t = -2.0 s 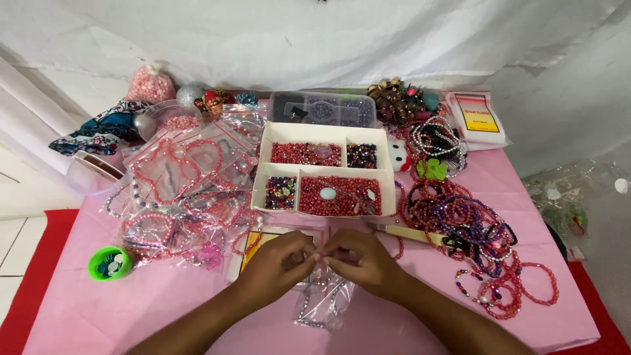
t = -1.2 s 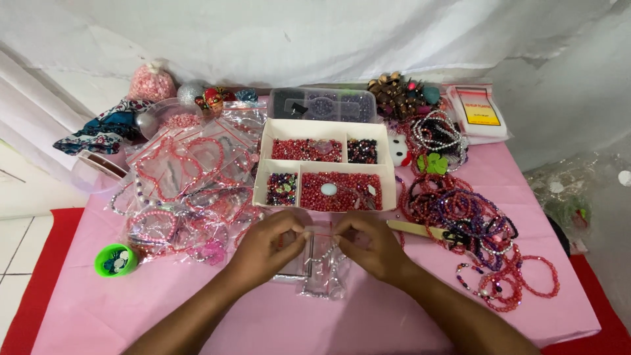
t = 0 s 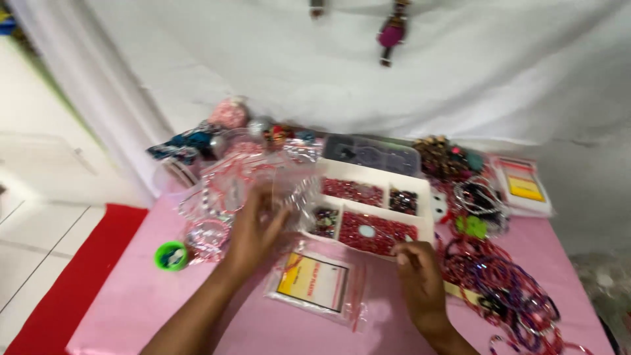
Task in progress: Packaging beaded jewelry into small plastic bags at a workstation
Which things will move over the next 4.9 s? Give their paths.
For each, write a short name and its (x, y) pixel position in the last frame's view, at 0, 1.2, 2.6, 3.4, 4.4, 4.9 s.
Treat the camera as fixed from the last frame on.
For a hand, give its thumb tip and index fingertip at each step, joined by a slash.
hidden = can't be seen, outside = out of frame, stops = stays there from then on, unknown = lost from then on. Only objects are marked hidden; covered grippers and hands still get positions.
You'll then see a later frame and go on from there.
zip bag with silver bead strand: (296, 195) (254, 182) stops
clear zip bag with red seal: hidden hidden hidden (350, 264) (350, 284) (353, 290)
left hand: (289, 209)/(281, 193) (351, 321)/(362, 279) (346, 318)/(364, 262) (330, 256)/(333, 258) (357, 300)/(353, 293) (357, 307)/(365, 260)
right hand: (402, 257)/(396, 249) (379, 264)/(371, 264) (366, 290)/(371, 294) (386, 267)/(387, 278) (371, 277)/(367, 273) (367, 289)/(359, 285)

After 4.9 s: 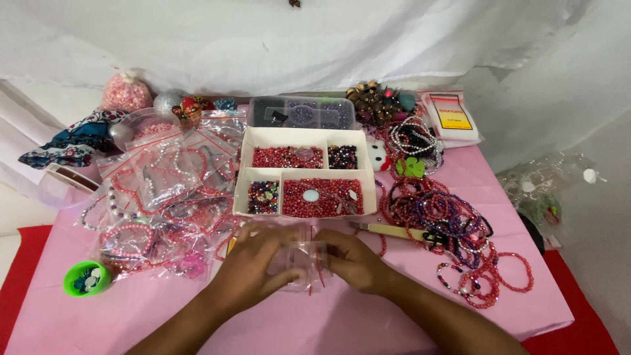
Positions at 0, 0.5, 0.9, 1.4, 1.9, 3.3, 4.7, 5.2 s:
clear zip bag with red seal: (299, 262) (268, 227) (265, 227) (263, 225) (242, 221) (280, 247) stops
purple bead necklace: hidden hidden hidden hidden (348, 174) (446, 213) hidden (497, 192)
cream thread snips with black loop: (406, 234) (389, 229) (392, 233) (378, 159) (307, 193) stops
left hand: (305, 278)/(304, 230) (267, 218)/(266, 211) (265, 219)/(262, 218) (263, 220)/(265, 220) (240, 212)/(240, 214) (281, 240)/(285, 230) (285, 241)/(287, 235) (286, 246)/(270, 217)
right hand: (313, 257)/(305, 256) (389, 226)/(386, 218) (391, 238)/(391, 224) (385, 156)/(378, 159) (316, 174)/(303, 169) (448, 218)/(437, 195) (480, 202)/(490, 218) (536, 159)/(529, 164)

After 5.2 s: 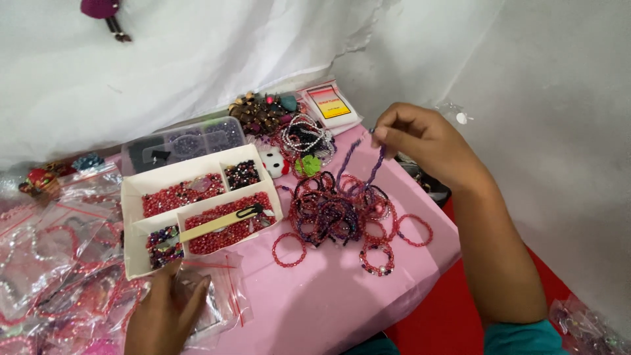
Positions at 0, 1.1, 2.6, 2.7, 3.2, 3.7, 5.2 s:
clear zip bag with red seal: (205, 291) (192, 328) (190, 322) (190, 322) (193, 317) stops
purple bead necklace: (361, 170) (212, 316) (216, 322) stops
left hand: (206, 288)/(180, 265) (203, 305)/(202, 299) (198, 296)/(189, 294) (196, 296)/(189, 293) (190, 294)/(187, 292) stops
right hand: (378, 133)/(376, 138) (220, 277)/(211, 283) (218, 287)/(220, 288) (218, 288)/(220, 289) (219, 283)/(219, 285) (220, 285)/(219, 286) (217, 288)/(220, 290)

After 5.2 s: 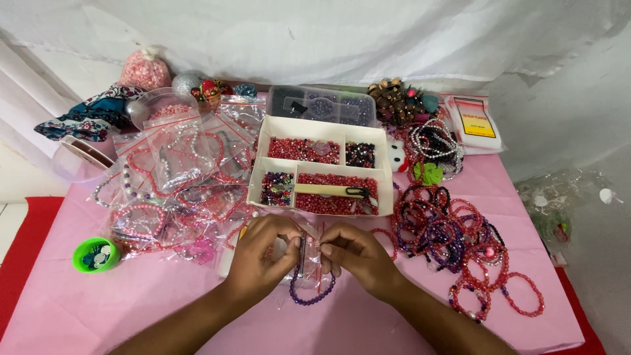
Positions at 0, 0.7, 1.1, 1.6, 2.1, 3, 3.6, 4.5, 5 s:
purple bead necklace: (312, 276) (314, 274) (314, 283) (320, 284) (324, 269) (322, 264) (315, 263) (342, 258) (361, 243)
left hand: (296, 240)/(297, 236) (292, 242)/(290, 239) (306, 256)/(304, 254) (302, 256)/(306, 256) (279, 221)/(291, 215) (299, 235)/(309, 228) (298, 233)/(304, 229) (303, 236)/(309, 228) (296, 247)/(286, 224)
right hand: (322, 249)/(321, 251) (319, 250)/(320, 255) (310, 262)/(310, 258) (325, 245)/(324, 255) (336, 239)/(329, 248) (323, 255)/(317, 242) (326, 244)/(324, 236) (360, 217)/(344, 208) (368, 204)/(344, 209)

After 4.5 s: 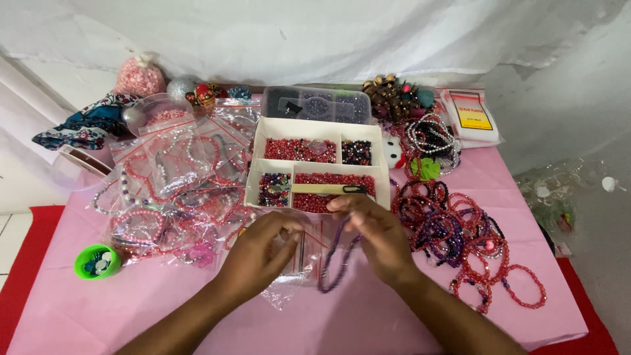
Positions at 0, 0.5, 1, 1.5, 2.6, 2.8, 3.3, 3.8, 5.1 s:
clear zip bag with red seal: (294, 266) (286, 272) (298, 260) (291, 259) (288, 270) (287, 262) (284, 257) (288, 266) (287, 260)
purple bead necklace: (338, 256) (357, 241) (352, 243) (348, 254) (338, 262) (327, 249) (318, 231) (303, 248) (294, 246)
left hand: (298, 237)/(305, 228) (294, 248)/(283, 225) (300, 244)/(303, 245) (304, 254)/(288, 244) (303, 252)/(309, 235) (293, 238)/(302, 221) (289, 232)/(295, 225) (300, 247)/(309, 236) (295, 232)/(300, 219)
right hand: (354, 215)/(339, 207) (362, 202)/(339, 208) (339, 213)/(333, 215) (324, 229)/(317, 226) (312, 248)/(300, 237) (316, 244)/(306, 216) (328, 230)/(328, 221) (322, 234)/(311, 226) (320, 235)/(315, 213)

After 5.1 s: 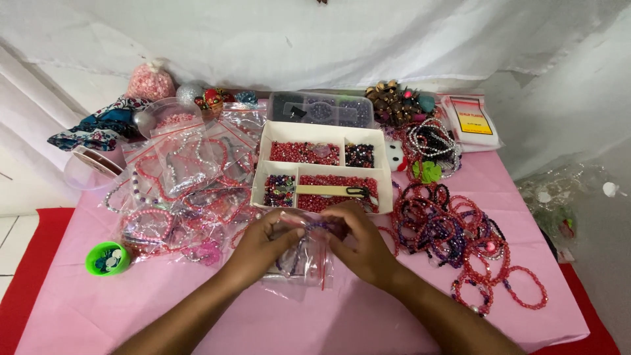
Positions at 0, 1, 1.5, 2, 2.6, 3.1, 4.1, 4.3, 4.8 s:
clear zip bag with red seal: (295, 257) (297, 257) (295, 257) (295, 252) (306, 254) (327, 269) (314, 252) (313, 252) (294, 219)
purple bead necklace: (301, 244) (293, 256) (289, 262) (289, 259) (304, 262) (326, 277) (312, 256) (312, 254) (292, 222)
left hand: (303, 231)/(307, 218) (304, 235)/(312, 219) (307, 237)/(316, 221) (299, 227)/(314, 213) (301, 226)/(315, 223) (310, 242)/(306, 248) (289, 228)/(285, 224) (290, 227)/(287, 222) (267, 213)/(272, 202)
right hand: (327, 233)/(322, 211) (336, 225)/(339, 215) (332, 227)/(321, 220) (328, 228)/(316, 224) (326, 242)/(325, 232) (322, 241)/(318, 241) (339, 220)/(336, 219) (339, 218)/(336, 217) (351, 219)/(356, 200)

